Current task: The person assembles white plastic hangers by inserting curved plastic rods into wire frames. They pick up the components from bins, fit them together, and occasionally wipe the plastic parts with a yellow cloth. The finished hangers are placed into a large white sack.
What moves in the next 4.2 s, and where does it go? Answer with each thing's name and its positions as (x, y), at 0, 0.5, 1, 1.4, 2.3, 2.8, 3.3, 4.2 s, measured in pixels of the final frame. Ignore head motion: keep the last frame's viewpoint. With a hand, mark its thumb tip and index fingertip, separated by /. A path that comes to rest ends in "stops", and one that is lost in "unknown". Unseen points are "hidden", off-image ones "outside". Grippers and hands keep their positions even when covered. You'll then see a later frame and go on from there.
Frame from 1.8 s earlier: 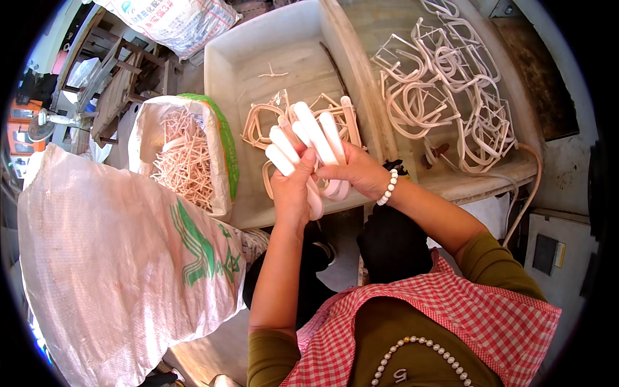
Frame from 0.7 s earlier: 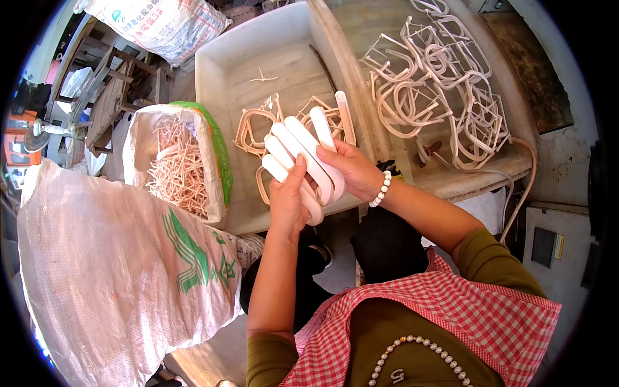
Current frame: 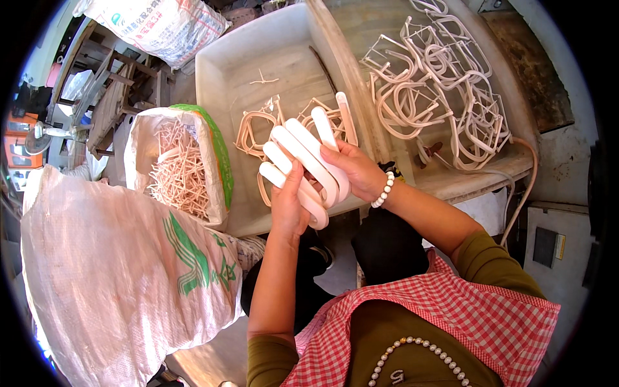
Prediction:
bundle of pale pink U-shaped plastic handles: (304, 164) (307, 165) (308, 166) (312, 175) (315, 197) (314, 191) (310, 198) (309, 191)
yellow and black cloth: (390, 168) (390, 168) (390, 168) (390, 168) (310, 156) (329, 155) (310, 161) (324, 161)
left hand: (294, 162)/(301, 153) (314, 163)/(309, 152) (306, 158)/(310, 149) (311, 160)/(312, 154) (325, 177)/(323, 168) (324, 180)/(324, 172) (322, 183)/(321, 175) (320, 181)/(316, 172)
right hand: (325, 146)/(309, 146) (320, 148)/(304, 148) (321, 148)/(302, 145) (333, 146)/(321, 140) (305, 157)/(301, 138) (321, 147)/(309, 130) (306, 158)/(300, 141) (315, 154)/(308, 138)

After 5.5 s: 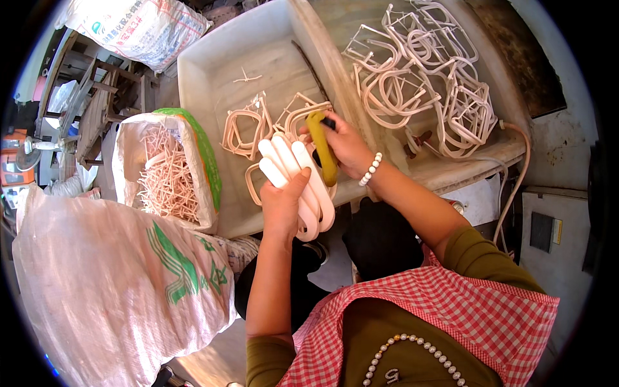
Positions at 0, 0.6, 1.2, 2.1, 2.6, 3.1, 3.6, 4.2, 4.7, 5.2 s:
bundle of pale pink U-shaped plastic handles: (297, 184) (301, 184) (305, 176) (301, 186) (285, 199) (286, 199) (296, 193) (300, 192) stops
yellow and black cloth: (322, 145) (315, 160) (325, 132) (302, 132) (313, 186) (305, 182) (304, 148) (300, 141) (318, 142) (316, 152)
left hand: (307, 170)/(300, 162) (307, 174)/(305, 166) (323, 185)/(317, 179) (321, 200)/(315, 192) (303, 199)/(299, 194) (301, 196)/(297, 189) (315, 203)/(307, 194) (323, 203)/(316, 195) (321, 202)/(314, 194) (318, 201)/(311, 196)
right hand: (312, 127)/(306, 122) (305, 150)/(289, 137) (317, 115)/(307, 105) (293, 111)/(285, 112) (300, 178)/(288, 161) (296, 173)/(288, 156) (290, 144)/(285, 134) (290, 134)/(290, 129) (307, 120)/(302, 119) (303, 135)/(296, 127)

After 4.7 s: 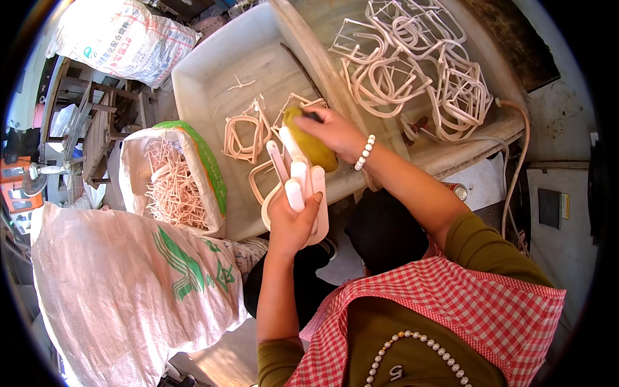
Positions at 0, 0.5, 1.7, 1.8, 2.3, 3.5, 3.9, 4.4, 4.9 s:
bundle of pale pink U-shaped plastic handles: (299, 186) (294, 186) (282, 192) (282, 191) (284, 190) (303, 190) (293, 191) (286, 195) (279, 208)
yellow and black cloth: (309, 139) (308, 149) (306, 171) (304, 171) (302, 166) (310, 148) (366, 132) (365, 144) (365, 144)
left hand: (318, 197)/(311, 190) (314, 196)/(308, 192) (296, 187)/(294, 182) (297, 187)/(294, 182) (300, 186)/(297, 181) (319, 200)/(315, 195) (311, 200)/(306, 196) (296, 193)/(296, 188) (281, 216)/(276, 191)
right hand: (295, 120)/(291, 120) (293, 134)/(287, 127) (294, 176)/(286, 159) (289, 176)/(287, 159) (286, 163)/(289, 158) (290, 143)/(292, 138) (335, 147)/(338, 129) (335, 160)/(328, 134) (278, 196)/(262, 192)

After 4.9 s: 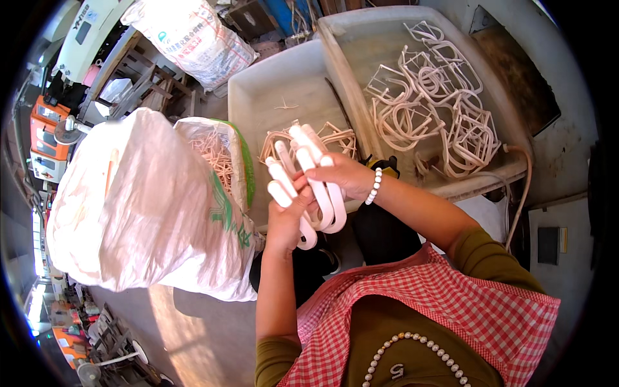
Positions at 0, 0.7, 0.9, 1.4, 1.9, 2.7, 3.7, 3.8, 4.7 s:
bundle of pale pink U-shaped plastic handles: (307, 184) (303, 214) (319, 216) (54, 226) (37, 192) (86, 195) hidden hidden hidden
large white woven sack with green logo: (150, 208) (150, 208) (150, 208) (150, 208) (151, 226) (151, 229) (216, 188) stops
left hand: (307, 188)/(306, 174) (243, 237)/(315, 192) (252, 235)/(335, 192) (154, 363)/(179, 208) (80, 190)/(77, 167) (106, 223)/(96, 184) (334, 189)/(334, 183) (337, 185)/(337, 180) (366, 191)/(361, 182)
right hand: (309, 171)/(296, 170) (356, 230)/(350, 226) (348, 233)/(337, 229) (320, 167)/(296, 142) (187, 206)/(161, 197) (181, 223)/(162, 227) (418, 150)/(419, 138) (436, 154)/(446, 134) (253, 97)/(251, 96)

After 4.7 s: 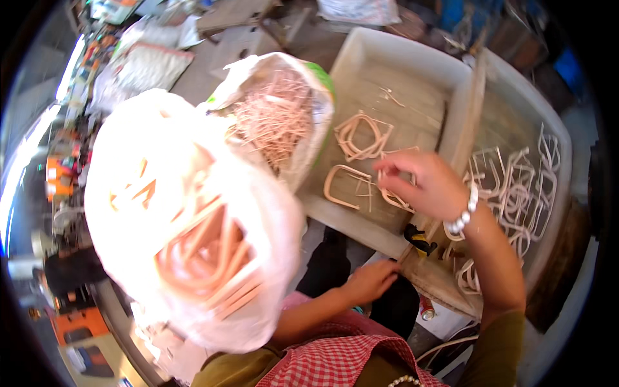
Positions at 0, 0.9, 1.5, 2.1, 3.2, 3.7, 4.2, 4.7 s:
large white woven sack with green logo: (193, 221) (201, 207) (194, 212) (195, 208) (187, 219) (146, 261) (108, 248) (151, 201)
left hand: (393, 278)/(396, 268) (263, 316)/(243, 285) (250, 335)/(241, 310) (235, 337)/(230, 331) (160, 276)/(179, 268) (139, 291)/(151, 282) (110, 290)/(120, 278) (127, 262)/(142, 257)
right hand: (383, 184)/(381, 169) (226, 221)/(197, 192) (204, 205)/(192, 191) (207, 208)/(201, 197) (227, 169)/(239, 178) (140, 244)/(167, 244) (101, 232)/(105, 215) (175, 152)/(197, 137)

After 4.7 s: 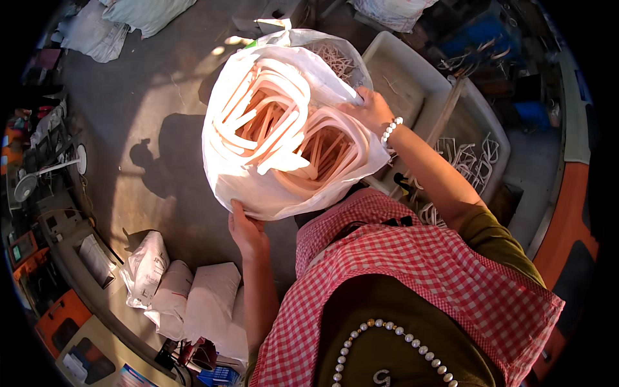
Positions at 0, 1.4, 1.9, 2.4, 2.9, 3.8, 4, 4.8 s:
large white woven sack with green logo: (288, 135) (308, 134) (313, 138) (300, 157) (293, 141) (343, 157) (360, 176) (427, 230)
left hand: (232, 199)/(240, 192) (288, 146)/(272, 139) (288, 151)/(268, 136) (307, 212)/(302, 207) (287, 212)/(276, 221) (329, 218)/(317, 177) (335, 212)/(335, 177) (436, 248)/(443, 239)
right hand: (339, 106)/(347, 99) (329, 201)/(324, 180) (358, 157)/(368, 127) (360, 165)/(359, 164) (328, 126)/(334, 123) (391, 161)/(397, 151) (393, 213)/(400, 207) (409, 274)/(408, 275)

